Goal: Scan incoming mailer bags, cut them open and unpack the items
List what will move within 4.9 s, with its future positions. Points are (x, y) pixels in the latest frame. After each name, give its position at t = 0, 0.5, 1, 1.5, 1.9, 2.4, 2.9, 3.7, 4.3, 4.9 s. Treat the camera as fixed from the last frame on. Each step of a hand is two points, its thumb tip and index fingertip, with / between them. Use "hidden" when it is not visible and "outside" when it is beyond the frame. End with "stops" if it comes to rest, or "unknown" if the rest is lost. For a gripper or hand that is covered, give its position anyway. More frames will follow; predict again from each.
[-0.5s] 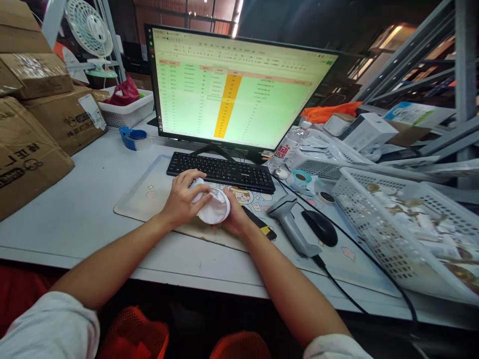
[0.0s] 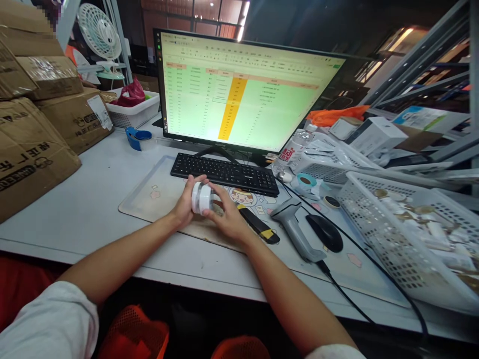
small round white jar: (201, 198) (202, 198) (219, 210) (199, 207) (196, 205) (250, 249) hidden hidden hidden hidden
left hand: (190, 173)/(205, 176) (196, 180)/(209, 177) (222, 211)/(230, 192) (211, 205)/(206, 193) (203, 214)/(200, 189) (218, 232)/(224, 197) (250, 281)/(253, 267) (226, 302)/(215, 283) (246, 341)/(230, 308) outside/(251, 340)
right hand: (206, 208)/(208, 183) (199, 210)/(204, 182) (219, 191)/(204, 193) (250, 193)/(252, 184) (244, 188)/(249, 180) (247, 239)/(247, 231) unknown

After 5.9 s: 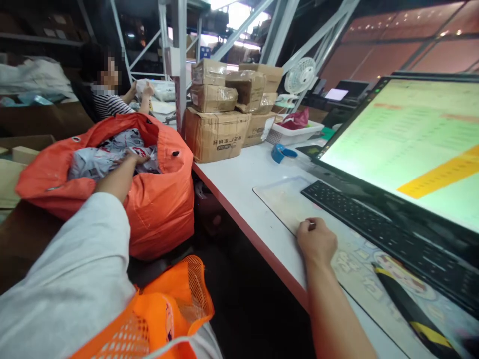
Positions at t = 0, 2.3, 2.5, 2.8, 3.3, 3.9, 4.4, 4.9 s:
black and yellow utility knife: (418, 311) (418, 311) (418, 311) (418, 311) (418, 311) (418, 311) (418, 311) (439, 326)
white SF mailer bag: hidden (331, 278) (331, 278) (331, 278) (331, 278) (331, 278) (335, 279) (326, 205)
right hand: (307, 223)/(305, 221) outside outside outside (453, 290)/(458, 281) (439, 287)/(446, 272) (425, 259)/(448, 261) (416, 295)/(427, 296)

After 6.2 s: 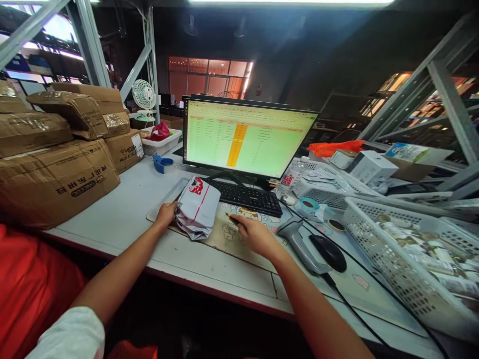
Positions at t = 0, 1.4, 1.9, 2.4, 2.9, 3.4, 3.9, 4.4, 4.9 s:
grey barcode scanner: (301, 245) (301, 245) (301, 245) (301, 245) (301, 245) (301, 245) (301, 245) (280, 232) (271, 229)
black and yellow utility knife: (237, 223) (255, 234) stops
white SF mailer bag: (198, 207) (206, 247) (195, 272) (192, 325) outside hidden hidden hidden hidden
flat square white box: hidden (205, 245) (192, 289) (207, 329) outside (191, 221) (206, 204) stops
left hand: (180, 198)/(176, 212) (202, 293)/(198, 300) (170, 309)/(181, 296) unknown
right hand: (240, 225)/(231, 216) (203, 215)/(198, 209) (191, 244)/(185, 233) (190, 348)/(207, 332) outside unknown

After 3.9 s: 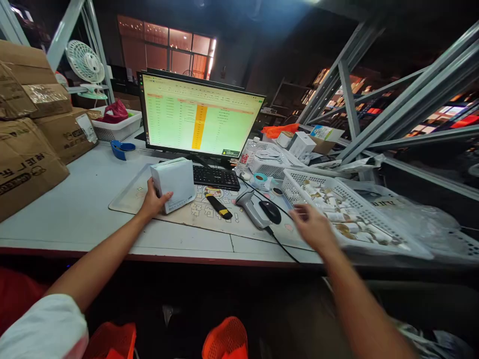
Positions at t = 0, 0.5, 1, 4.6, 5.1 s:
grey barcode scanner: (252, 209) (237, 200) (230, 199) (259, 209) (259, 209)
left hand: (173, 192)/(160, 179) (173, 197)/(165, 186) (173, 196)/(166, 187) unknown

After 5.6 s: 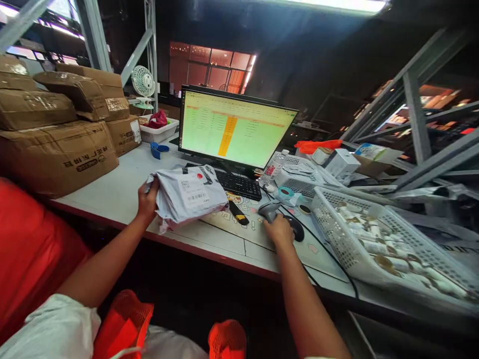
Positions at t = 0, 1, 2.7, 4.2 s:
grey barcode scanner: (271, 212) (259, 200) (269, 217) (269, 217)
black and yellow utility knife: (238, 212) (238, 212) (242, 203) (258, 233)
white SF mailer bag: (187, 194) (194, 210) (185, 191) (196, 214)
left hand: (159, 176)/(162, 182) (175, 218)/(172, 194) (167, 187)/(168, 193) (198, 207)/(195, 207)
right hand: (265, 219)/(275, 216) (257, 208)/(262, 213) (246, 207)/(242, 200) (201, 192)/(200, 185)

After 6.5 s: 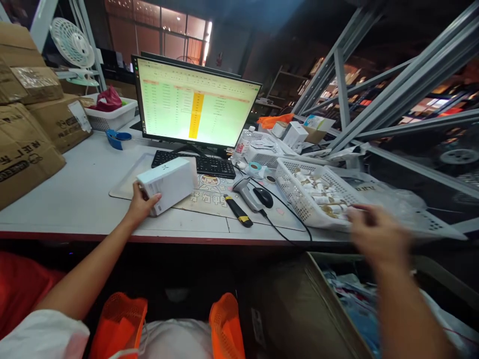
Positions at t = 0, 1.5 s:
grey barcode scanner: (248, 194) (239, 187)
left hand: (160, 195)/(145, 184) (160, 193)/(155, 187)
right hand: (344, 207)/(335, 205) (238, 190)/(243, 190)

